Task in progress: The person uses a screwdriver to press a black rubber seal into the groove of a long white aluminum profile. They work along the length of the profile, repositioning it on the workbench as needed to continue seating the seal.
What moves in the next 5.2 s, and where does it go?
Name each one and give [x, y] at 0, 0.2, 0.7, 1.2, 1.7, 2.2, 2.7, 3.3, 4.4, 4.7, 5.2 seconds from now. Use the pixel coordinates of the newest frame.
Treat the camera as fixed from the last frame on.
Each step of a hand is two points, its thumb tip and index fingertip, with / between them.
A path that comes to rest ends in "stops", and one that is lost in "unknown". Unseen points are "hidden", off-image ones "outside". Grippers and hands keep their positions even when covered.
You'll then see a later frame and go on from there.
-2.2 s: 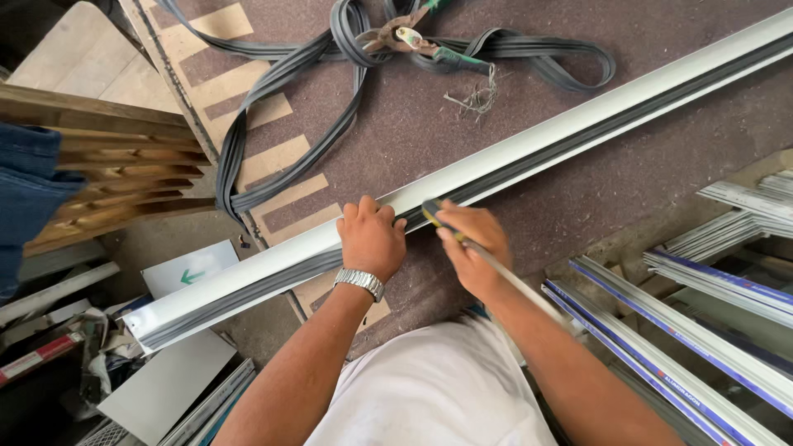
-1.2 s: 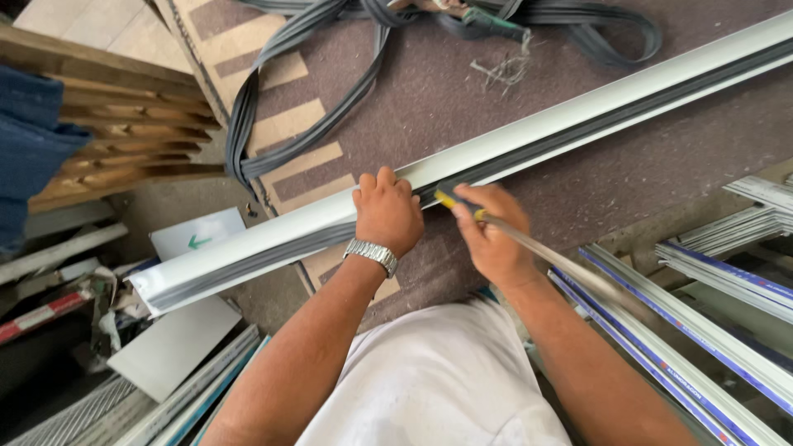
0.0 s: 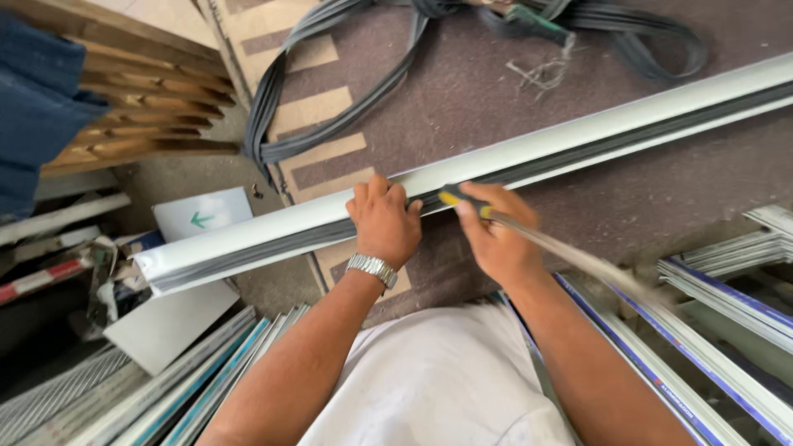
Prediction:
long screwdriver-like tool with black and yellow handle: [535, 237] [510, 242] [516, 236] [559, 245] [523, 224] [543, 245] [541, 255] [544, 252] [516, 238] [535, 216] [505, 225]
long white aluminum profile: [463, 171] [463, 161] [458, 158] [457, 161] [454, 156] [458, 161] [454, 164] [456, 157] [461, 154] [461, 156] [462, 148]
long black rubber seal strip: [473, 185] [473, 176] [469, 172] [467, 178] [464, 170] [468, 177] [465, 180] [466, 174] [471, 171] [471, 172] [472, 163]
left hand: [419, 201]/[406, 196] [416, 198]/[404, 193] [417, 196]/[405, 193] [418, 195]/[404, 187] [416, 194]/[402, 191] [421, 192]/[405, 186] [412, 192]/[404, 189] [405, 185]/[402, 179] [409, 185]/[404, 169] stops
right hand: [459, 197]/[466, 180] [452, 207]/[455, 188] [448, 203]/[452, 184] [463, 196]/[467, 179] [460, 197]/[460, 174] [472, 201]/[479, 194] [457, 200]/[460, 186] [454, 198]/[455, 181] [445, 201]/[445, 181] [456, 192]/[453, 173] [445, 201]/[442, 182]

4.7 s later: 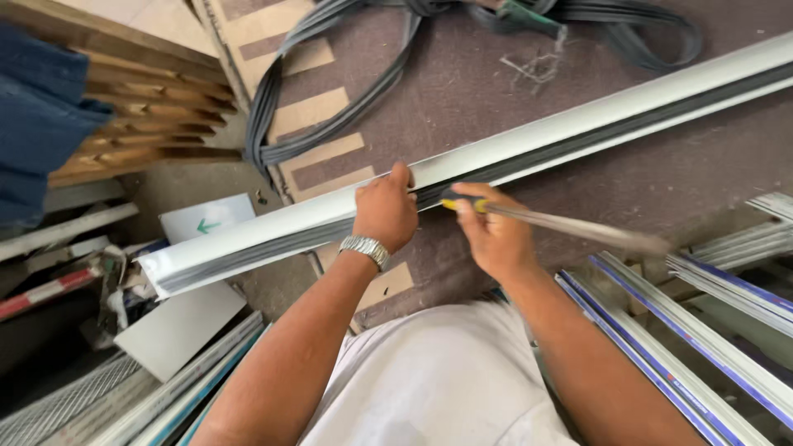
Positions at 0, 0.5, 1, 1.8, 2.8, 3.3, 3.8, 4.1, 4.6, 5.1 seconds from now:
long screwdriver-like tool with black and yellow handle: [539, 219] [509, 229] [523, 266] [598, 240] [517, 224] [560, 217] [546, 203] [541, 211] [523, 210] [524, 226]
long white aluminum profile: [466, 162] [467, 155] [484, 146] [474, 145] [454, 158] [453, 159] [461, 161] [461, 164] [459, 155] [457, 156]
long black rubber seal strip: [476, 178] [477, 170] [491, 162] [482, 159] [466, 171] [463, 173] [470, 176] [470, 179] [468, 169] [466, 169]
left hand: [415, 190]/[409, 178] [414, 188]/[409, 176] [421, 191]/[416, 175] [427, 187]/[424, 184] [428, 193]/[422, 188] stops
right hand: [461, 197]/[458, 179] [451, 205]/[448, 187] [486, 225]/[487, 197] [549, 214]/[559, 201] [459, 197]/[464, 183] [471, 179]/[468, 166] [481, 189]/[481, 177] [471, 186]/[470, 175] [468, 190]/[466, 176] [460, 196]/[458, 183]

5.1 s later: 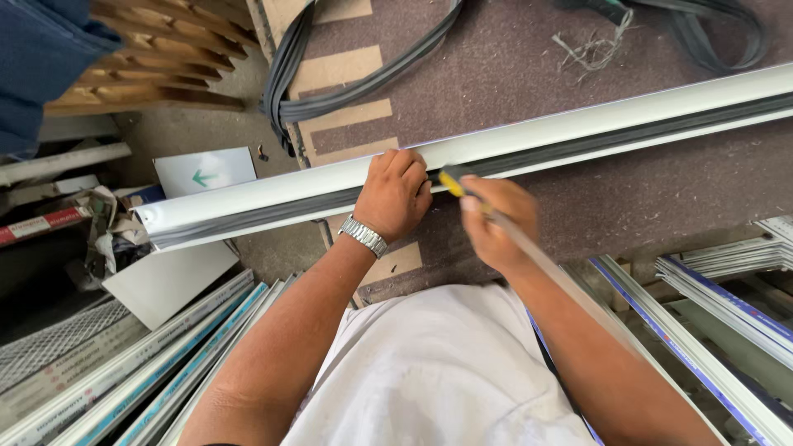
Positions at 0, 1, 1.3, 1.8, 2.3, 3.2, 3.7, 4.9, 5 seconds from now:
long screwdriver-like tool with black and yellow handle: [527, 245] [546, 233] [536, 247] [498, 221] [630, 299] [669, 281] [752, 281] [487, 228] [482, 226]
long white aluminum profile: [463, 152] [471, 156] [478, 149] [513, 141] [579, 110] [633, 109] [658, 149] [497, 172] [495, 173]
long black rubber seal strip: [471, 168] [477, 174] [484, 168] [515, 157] [574, 123] [618, 120] [642, 155] [521, 182] [522, 183]
left hand: [424, 192]/[420, 187] [418, 187]/[416, 178] [421, 185]/[418, 173] [417, 188]/[414, 177] [423, 197]/[422, 170] [403, 221]/[398, 204] [431, 222]/[417, 210] [448, 212]/[450, 173] [444, 210]/[455, 176]
right hand: [465, 202]/[465, 189] [478, 185]/[481, 169] [468, 189]/[471, 173] [452, 193]/[451, 177] [592, 281]/[589, 269] [661, 295]/[662, 297] [709, 286]/[705, 272] [496, 237]/[498, 210] [489, 234]/[488, 203]

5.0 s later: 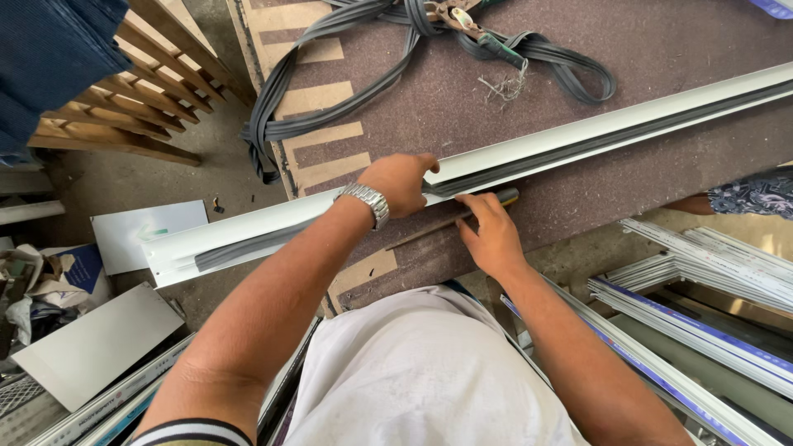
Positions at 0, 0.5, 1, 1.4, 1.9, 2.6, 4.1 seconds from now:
long screwdriver-like tool with black and yellow handle: [454, 219] [454, 219] [454, 219] [454, 219] [454, 219] [440, 223] [491, 225]
long white aluminum profile: [471, 167] [471, 167] [471, 167] [471, 167] [471, 167] [462, 158] [416, 172]
long black rubber seal strip: [489, 175] [479, 179] [480, 178] [490, 167] [504, 162] [493, 167] [448, 178]
left hand: [424, 198]/[431, 171] [416, 186]/[411, 177] [264, 216]/[265, 191] [215, 265]/[210, 241] [376, 221]/[356, 202] [386, 191]/[373, 189] [370, 194]/[366, 190]
right hand: [460, 223]/[459, 196] [456, 215]/[447, 191] [456, 218]/[447, 188] [457, 224]/[448, 182] [451, 224]/[448, 179] [468, 227]/[465, 208] [452, 194]/[456, 184]

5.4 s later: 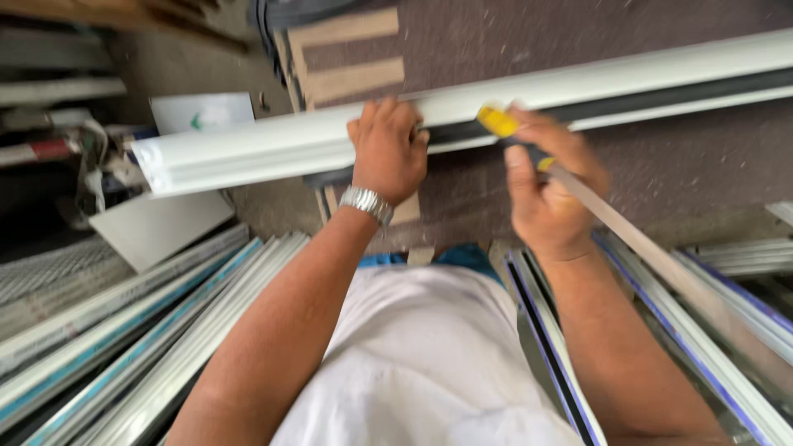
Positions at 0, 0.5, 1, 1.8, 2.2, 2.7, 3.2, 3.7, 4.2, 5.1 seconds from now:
long screwdriver-like tool with black and yellow handle: [601, 211] [607, 195] [585, 185] [537, 195] [589, 199] [587, 227] [543, 193] [520, 214] [521, 218] [522, 197]
long white aluminum profile: [463, 110] [465, 114] [459, 99] [453, 103] [461, 109] [451, 113] [450, 108] [470, 110] [458, 112] [444, 111]
long black rubber seal strip: [520, 121] [525, 122] [523, 107] [513, 112] [527, 117] [511, 124] [510, 117] [528, 118] [517, 120] [504, 120]
left hand: [420, 134]/[416, 126] [422, 134]/[419, 126] [418, 131]/[414, 124] [416, 132]/[415, 120] [412, 142]/[397, 140] [408, 137]/[396, 133] [407, 134]/[395, 126] [406, 153]/[384, 146] [398, 146]/[383, 144] [392, 141]/[377, 137]
right hand: [498, 141]/[502, 125] [516, 134]/[522, 119] [508, 136]/[515, 119] [452, 154]/[457, 133] [519, 162]/[531, 144] [494, 161]/[502, 145] [464, 154]/[468, 137] [462, 167]/[466, 152] [441, 168]/[450, 148] [435, 156]/[439, 138]

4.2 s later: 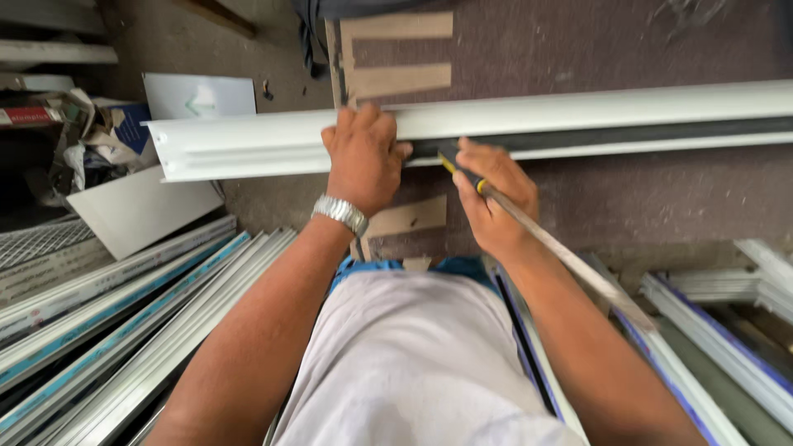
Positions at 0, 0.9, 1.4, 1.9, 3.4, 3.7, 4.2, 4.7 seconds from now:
long screwdriver-like tool with black and yellow handle: [533, 228] [531, 210] [568, 224] [578, 216] [599, 209] [599, 204] [596, 205] [644, 259]
long white aluminum profile: [471, 125] [458, 123] [467, 120] [464, 125] [469, 113] [473, 99] [495, 110] [512, 106]
long black rubber seal strip: [527, 140] [515, 138] [520, 134] [518, 141] [523, 128] [527, 115] [551, 124] [572, 121]
left hand: [411, 149]/[397, 145] [405, 143]/[392, 137] [410, 149]/[393, 147] [408, 149]/[395, 145] [395, 135]/[409, 137] [395, 136]/[425, 128] [424, 146]/[449, 120] [445, 155]/[463, 122]
right hand: [461, 173]/[472, 155] [451, 163]/[459, 145] [484, 164]/[492, 145] [480, 158]/[488, 143] [492, 145]/[504, 129] [498, 138]/[508, 127] [507, 133]/[523, 119] [565, 222]/[572, 210]

